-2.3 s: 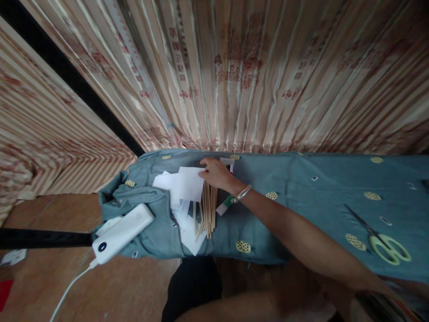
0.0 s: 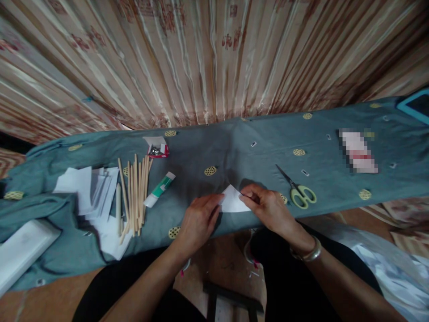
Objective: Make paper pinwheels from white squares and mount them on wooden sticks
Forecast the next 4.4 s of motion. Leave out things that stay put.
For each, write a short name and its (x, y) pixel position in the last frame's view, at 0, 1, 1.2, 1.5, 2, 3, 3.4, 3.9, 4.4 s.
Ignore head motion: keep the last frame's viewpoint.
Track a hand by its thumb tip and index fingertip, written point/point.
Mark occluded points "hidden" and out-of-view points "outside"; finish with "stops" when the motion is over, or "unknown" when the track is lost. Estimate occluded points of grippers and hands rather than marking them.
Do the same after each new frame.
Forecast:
white paper square: (231, 201) (231, 201) (233, 200) (232, 199) (232, 203) (227, 218) (226, 198) (251, 200) (243, 218)
left hand: (219, 207)/(224, 198) (219, 206)/(224, 201) (230, 219)/(233, 208) (232, 230)/(233, 209) (213, 233)/(215, 214) (212, 215)/(219, 202) (214, 212)/(224, 212) (234, 214)/(243, 210) (226, 226)/(236, 220)
right hand: (242, 197)/(242, 198) (239, 195)/(243, 198) (239, 195)/(243, 197) (235, 201)/(240, 192) (257, 209)/(255, 196) (236, 220)/(235, 222) (253, 204)/(233, 200) (264, 210)/(254, 202) (258, 229)/(246, 224)

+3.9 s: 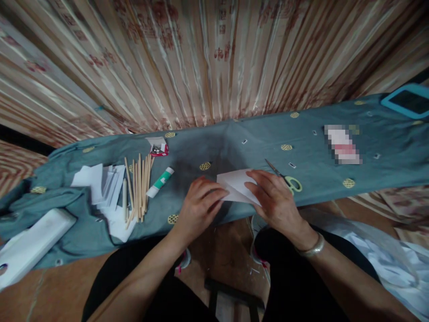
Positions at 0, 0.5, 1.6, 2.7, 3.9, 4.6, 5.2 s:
white paper square: (237, 186) (233, 205) (227, 192) (227, 192) (228, 196) (224, 189) (229, 193)
left hand: (222, 198)/(229, 194) (218, 212)/(227, 207) (226, 217)/(236, 202) (229, 219)/(234, 201) (204, 221)/(211, 210) (202, 201)/(204, 187) (222, 195)/(220, 203)
right hand: (249, 195)/(240, 188) (246, 214)/(236, 210) (237, 192)/(236, 185) (235, 189)/(236, 182) (252, 197)/(245, 185) (240, 198)/(241, 200) (249, 199)/(242, 200)

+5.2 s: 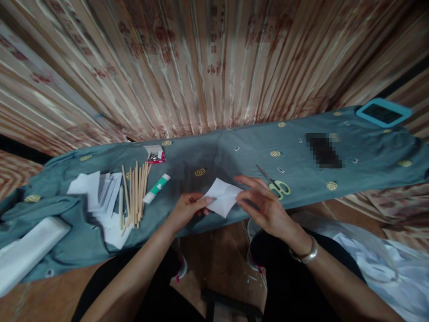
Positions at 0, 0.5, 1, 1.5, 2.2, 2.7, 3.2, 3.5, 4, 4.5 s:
white paper square: (222, 197) (212, 176) (200, 165) (185, 156) (183, 155) (196, 159) stops
green-handled scissors: (273, 182) (271, 182) (259, 176) (224, 178) (217, 194) stops
left hand: (215, 199)/(214, 207) (207, 181)/(204, 182) (194, 169)/(193, 172) (178, 161)/(179, 164) (176, 160)/(177, 161) (188, 164)/(188, 170) stops
right hand: (240, 201)/(234, 203) (275, 185)/(277, 183) (258, 180)/(257, 177) (227, 181)/(223, 181) (217, 204)/(211, 194) stops

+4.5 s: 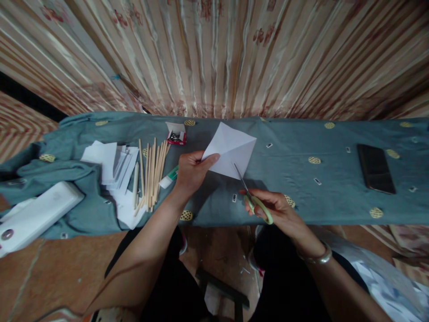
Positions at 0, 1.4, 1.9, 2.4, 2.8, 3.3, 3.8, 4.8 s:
white paper square: (229, 150) hidden (232, 154) (233, 156) (234, 156) (233, 156) (227, 152) (262, 173)
green-handled scissors: (251, 196) (250, 195) (250, 194) (250, 194) (249, 193) (249, 193) (254, 201) (290, 175)
right hand: (249, 211)/(241, 194) (248, 208)/(240, 195) (247, 207)/(239, 195) (247, 206)/(240, 195) (246, 205)/(240, 195) (247, 205)/(239, 196) (258, 219)/(245, 207) (269, 184)/(277, 173)

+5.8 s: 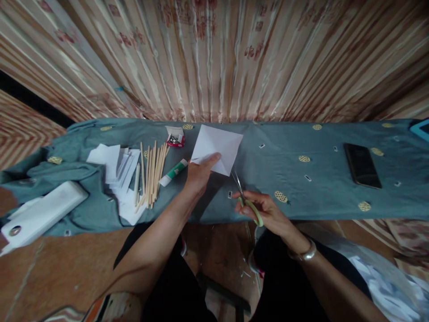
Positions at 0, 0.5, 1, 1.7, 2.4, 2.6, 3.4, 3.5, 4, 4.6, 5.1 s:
white paper square: (217, 149) (225, 155) (225, 156) (226, 156) (224, 155) (224, 155) (229, 159) (230, 159) (231, 161) (231, 160) (226, 156)
green-handled scissors: (244, 199) (242, 197) (242, 197) (242, 197) (241, 195) (242, 195) (244, 194) (244, 194) (244, 194) (243, 193) (266, 178)
left hand: (223, 155)/(217, 153) (228, 160)/(224, 159) (229, 160)/(224, 159) (229, 160)/(224, 160) (228, 160)/(224, 160) (228, 160)/(223, 159) (231, 168)/(226, 165) (231, 168)/(227, 165) (232, 170)/(228, 167) (232, 169)/(227, 167) (227, 163)/(223, 159)
right hand: (238, 209)/(233, 201) (237, 211)/(232, 204) (238, 209)/(231, 203) (237, 208)/(232, 203) (236, 213)/(233, 201) (237, 211)/(233, 200) (238, 208)/(235, 199) (238, 206)/(235, 198) (238, 206)/(236, 199) (236, 207)/(235, 198) (261, 185)/(253, 182)

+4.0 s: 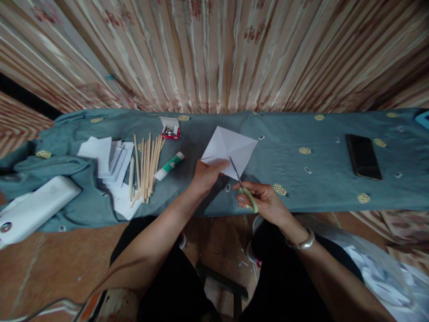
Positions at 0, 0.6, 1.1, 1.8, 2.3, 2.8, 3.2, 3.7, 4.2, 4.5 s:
white paper square: (229, 153) (228, 152) (223, 147) (244, 169) (244, 158) (220, 138) (224, 139) (227, 142) stops
green-handled scissors: (242, 187) (241, 187) (265, 171) (272, 161) (275, 158) (249, 182) (247, 185) stops
left hand: (230, 162)/(226, 159) (229, 162)/(225, 160) (224, 155)/(220, 151) (242, 172)/(238, 171) (241, 164)/(235, 166) (217, 142)/(213, 145) (220, 144)/(216, 146) stops
right hand: (236, 200)/(233, 192) (234, 201)/(233, 192) (260, 177)/(251, 175) (255, 173)/(258, 166) (257, 164)/(260, 160) (250, 189)/(237, 187) (246, 194)/(235, 191) (245, 192)/(235, 191) (244, 196)/(235, 191) (242, 196)/(236, 190)

